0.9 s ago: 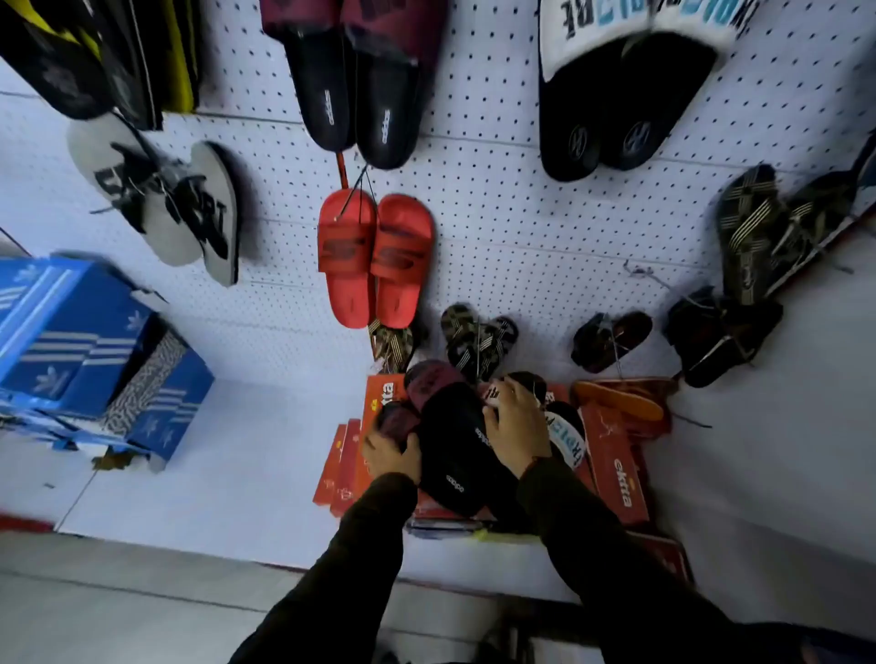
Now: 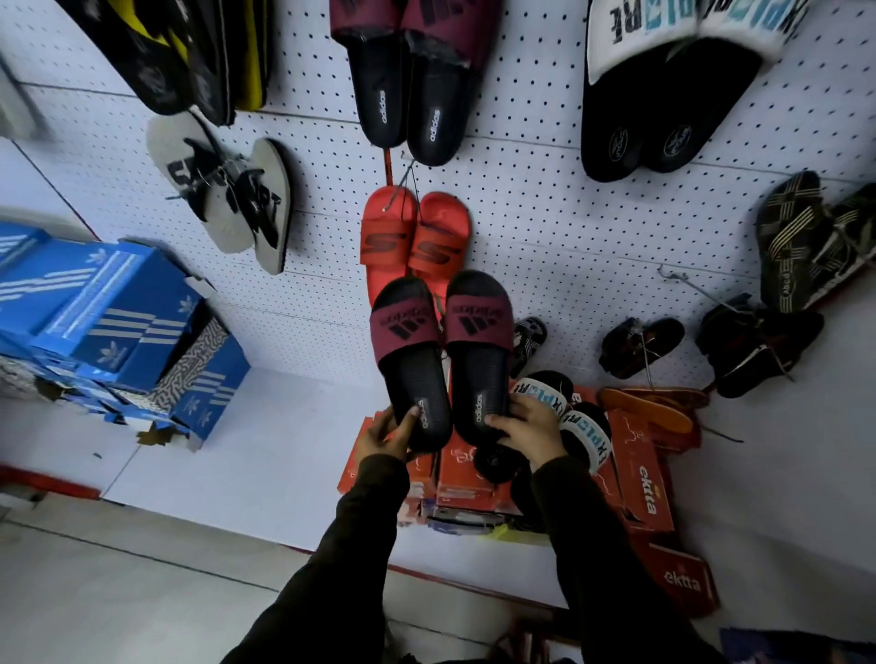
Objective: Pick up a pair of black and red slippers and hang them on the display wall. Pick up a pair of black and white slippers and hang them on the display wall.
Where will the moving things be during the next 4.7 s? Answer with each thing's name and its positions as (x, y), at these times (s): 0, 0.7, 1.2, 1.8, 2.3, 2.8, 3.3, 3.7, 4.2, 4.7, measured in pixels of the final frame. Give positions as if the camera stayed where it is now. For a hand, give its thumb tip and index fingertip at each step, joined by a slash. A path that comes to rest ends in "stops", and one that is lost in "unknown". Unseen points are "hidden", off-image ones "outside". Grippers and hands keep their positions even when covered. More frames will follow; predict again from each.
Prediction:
pair of black and maroon Adidas slippers: (442, 359) (387, 78) outside (399, 49) stops
pair of black and white Explore slippers: (554, 435) (554, 435) (554, 435) (554, 435) (535, 430) (551, 440) (565, 414) (614, 312) (807, 86) (751, 51)
left hand: (420, 411)/(403, 408) (341, 194)/(326, 183) (319, 94)/(310, 91) (357, 182)/(348, 185) (454, 365)/(451, 369) (506, 446)/(491, 446) (516, 452)/(509, 455) (545, 376)/(535, 367) (627, 204)/(612, 195) (622, 153)/(601, 153)
right hand: (485, 423)/(494, 399) (449, 198)/(473, 161) (443, 119)/(471, 90) (442, 205)/(459, 188) (537, 401)/(560, 391) (546, 504)/(559, 497) (575, 484)/(583, 466) (622, 395)/(644, 371) (788, 236)/(824, 200) (766, 179)/(789, 147)

